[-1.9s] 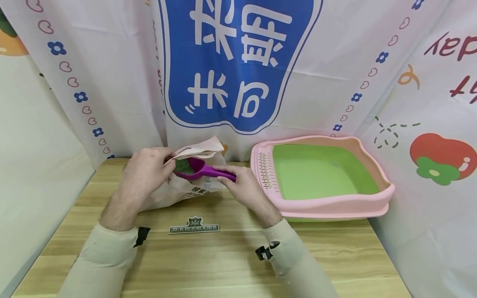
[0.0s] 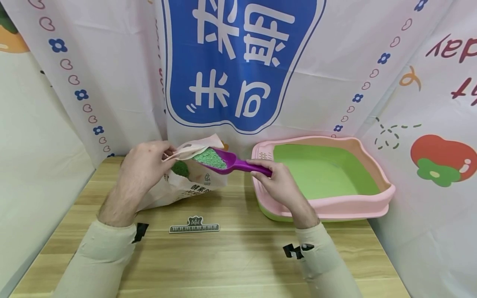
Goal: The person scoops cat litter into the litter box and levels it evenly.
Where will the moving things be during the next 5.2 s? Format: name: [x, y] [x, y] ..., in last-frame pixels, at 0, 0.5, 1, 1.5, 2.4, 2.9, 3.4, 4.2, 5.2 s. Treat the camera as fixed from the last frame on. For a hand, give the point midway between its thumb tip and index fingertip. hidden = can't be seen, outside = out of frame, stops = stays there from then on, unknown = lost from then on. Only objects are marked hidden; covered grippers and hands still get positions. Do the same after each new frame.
purple plastic scoop: [229, 162] [236, 163] [246, 164] [262, 160] [294, 153] [305, 155] [309, 158] [311, 165] [314, 169]
right hand: [243, 167] [251, 169] [262, 170] [277, 167] [309, 161] [317, 161] [319, 163] [318, 168] [319, 171]

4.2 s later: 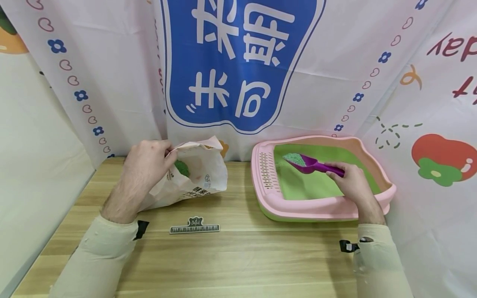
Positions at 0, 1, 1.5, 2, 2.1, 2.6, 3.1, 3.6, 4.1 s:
purple plastic scoop: [312, 165] [314, 169] [320, 170] [324, 170] [325, 170] [329, 169] [331, 170] [326, 171] [319, 170]
right hand: [319, 168] [320, 171] [325, 171] [329, 171] [329, 170] [333, 170] [334, 170] [330, 172] [323, 172]

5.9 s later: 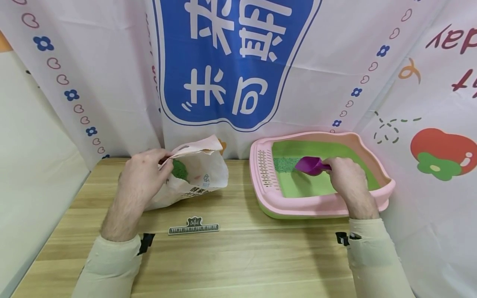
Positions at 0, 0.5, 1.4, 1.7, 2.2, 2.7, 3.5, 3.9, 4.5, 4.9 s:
purple plastic scoop: [314, 166] [305, 155] [277, 156] [267, 160] [250, 166] [234, 173] [220, 186] [219, 191] [208, 189] [198, 185]
left hand: [165, 158] [165, 158] [166, 158] [167, 158] [167, 158] [170, 167] [177, 174] stops
right hand: [316, 167] [310, 161] [291, 162] [283, 165] [266, 170] [247, 176] [225, 189] [224, 195] [217, 193] [206, 191]

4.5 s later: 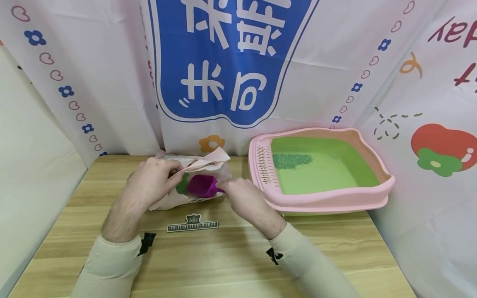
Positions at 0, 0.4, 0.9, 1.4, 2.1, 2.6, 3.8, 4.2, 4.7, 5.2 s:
purple plastic scoop: [206, 186] [196, 183] [190, 181] [187, 180] [184, 174] [184, 169] [197, 163] [203, 161] [205, 160] [208, 161]
white cat litter bag: [186, 180] [185, 179] [183, 179] [183, 179] [182, 177] [180, 176] stops
left hand: [177, 174] [175, 172] [174, 171] [173, 170] [169, 165] [163, 161] [160, 156] [162, 155] [168, 150] [162, 144]
right hand: [215, 191] [205, 188] [189, 188] [185, 186] [184, 179] [187, 174] [206, 169] [213, 168] [216, 167] [219, 167]

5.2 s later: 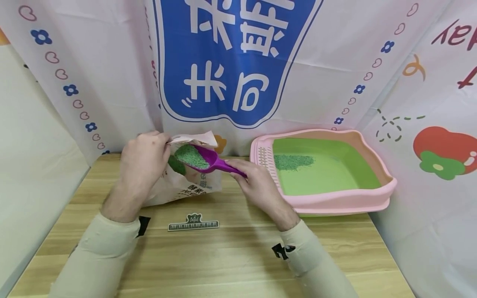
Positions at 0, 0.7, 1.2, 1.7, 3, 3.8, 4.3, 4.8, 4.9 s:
purple plastic scoop: [210, 161] [218, 166] [228, 166] [241, 165] [289, 154] [306, 155] [309, 161] [311, 165] [311, 167]
right hand: [221, 167] [230, 172] [243, 172] [258, 171] [303, 163] [318, 162] [320, 165] [321, 169] [321, 170]

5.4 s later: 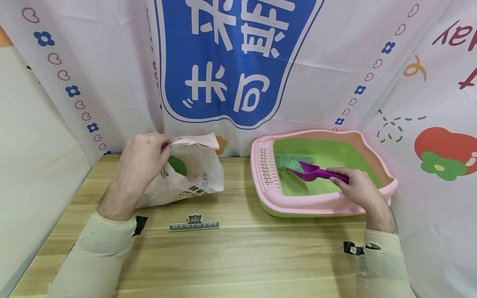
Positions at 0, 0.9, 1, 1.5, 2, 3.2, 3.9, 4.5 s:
purple plastic scoop: [313, 172] [318, 174] [318, 174] [323, 174] [330, 173] [339, 173] [335, 173] [329, 172]
right hand: [321, 175] [327, 176] [328, 176] [332, 175] [337, 174] [345, 175] [342, 176] [334, 174]

